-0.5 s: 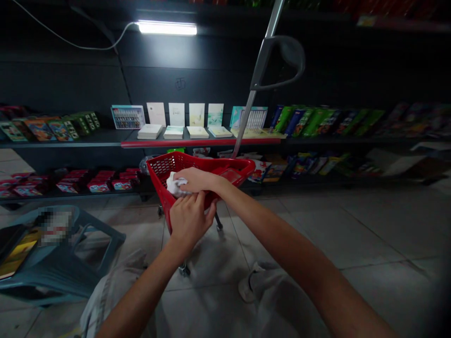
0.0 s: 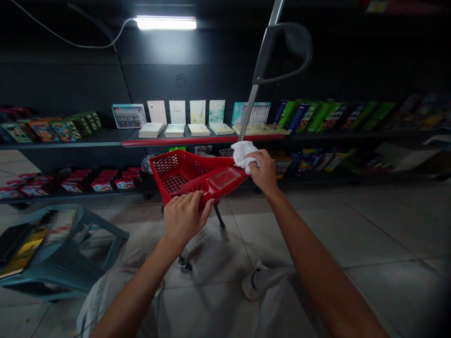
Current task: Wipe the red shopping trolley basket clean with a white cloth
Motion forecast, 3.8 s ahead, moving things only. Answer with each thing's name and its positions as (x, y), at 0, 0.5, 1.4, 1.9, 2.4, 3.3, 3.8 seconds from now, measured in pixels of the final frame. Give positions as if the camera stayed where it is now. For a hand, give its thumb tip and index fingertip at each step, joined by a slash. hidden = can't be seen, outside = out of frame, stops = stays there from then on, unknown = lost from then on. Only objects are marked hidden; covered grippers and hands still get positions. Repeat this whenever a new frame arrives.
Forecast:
red shopping trolley: (194, 178) (199, 179) (195, 183) (194, 179) (195, 182) (204, 179) (203, 184)
white cloth: (244, 154) (244, 157) (274, 118) (261, 123) (236, 144) (192, 180) (216, 183)
left hand: (211, 200)/(203, 197) (193, 200)/(195, 197) (166, 187)/(168, 195) (203, 197)/(207, 187) (193, 192)/(195, 196) (191, 189)/(185, 195) (169, 180)/(166, 187)
right hand: (250, 162)/(241, 158) (252, 161)/(245, 160) (287, 121)/(274, 107) (269, 126)/(270, 117) unknown

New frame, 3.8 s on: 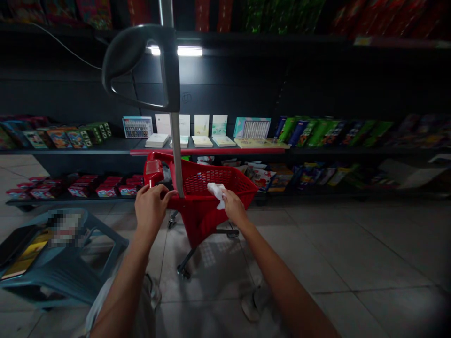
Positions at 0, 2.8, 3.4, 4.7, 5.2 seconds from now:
white cloth: (217, 192) (244, 190) (209, 192) (198, 210) (238, 196)
left hand: (172, 188)/(169, 195) (220, 225)/(218, 232) (192, 193)/(189, 193) (200, 195)/(198, 187) (196, 192)/(198, 185)
right hand: (224, 196)/(218, 191) (245, 194)/(244, 190) (213, 197)/(207, 188) (195, 209)/(198, 205) (225, 192)/(227, 190)

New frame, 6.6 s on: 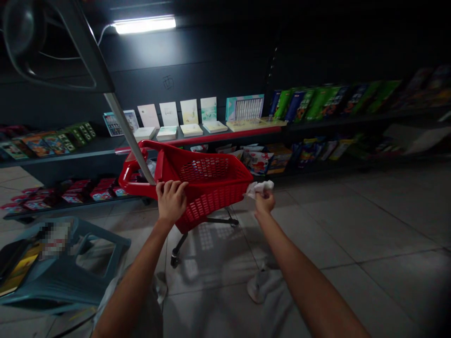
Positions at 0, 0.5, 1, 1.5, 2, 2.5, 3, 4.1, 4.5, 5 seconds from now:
red shopping trolley: (197, 182) (198, 182) (196, 183) (195, 186) (193, 187) (190, 187) (188, 186) (170, 187) (165, 187) (160, 189)
white cloth: (259, 189) (238, 198) (217, 208) (253, 186) (242, 181) (228, 185) (233, 186) (216, 206) (219, 192) (218, 204)
left hand: (184, 194)/(188, 184) (187, 194)/(190, 184) (186, 196)/(189, 184) (184, 201)/(186, 190) (181, 201)/(182, 190) (177, 199)/(178, 184) (177, 196)/(175, 186) (200, 211)/(201, 205) (198, 213)/(194, 209) (197, 212)/(189, 212)

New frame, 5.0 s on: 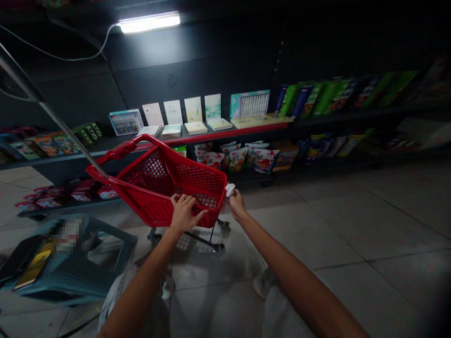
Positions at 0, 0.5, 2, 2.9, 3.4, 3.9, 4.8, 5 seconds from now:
red shopping trolley: (168, 186) (169, 186) (169, 189) (180, 198) (188, 205) (196, 215) (197, 212) (198, 212)
white cloth: (225, 201) (225, 212) hidden (227, 188) (217, 191) (224, 185) stops
left hand: (204, 209)/(197, 208) (206, 208)/(198, 208) (201, 209)/(198, 213) (192, 227)/(187, 234) (173, 235)/(162, 243) (170, 219)/(174, 228) (174, 190)/(170, 181) (164, 193)/(168, 181)

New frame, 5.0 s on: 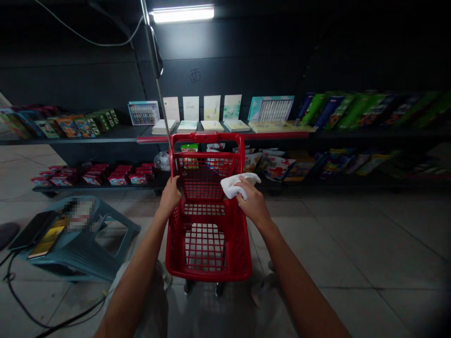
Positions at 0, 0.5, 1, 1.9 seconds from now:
red shopping trolley: (208, 210) (210, 221) (212, 219) (212, 214)
white cloth: (237, 185) (186, 159) (198, 167) (213, 178)
left hand: (176, 187)/(181, 175) (177, 195)/(183, 188) (180, 196)/(186, 193) (181, 194)/(189, 193)
right hand: (239, 192)/(233, 186) (192, 167)/(188, 160) unknown

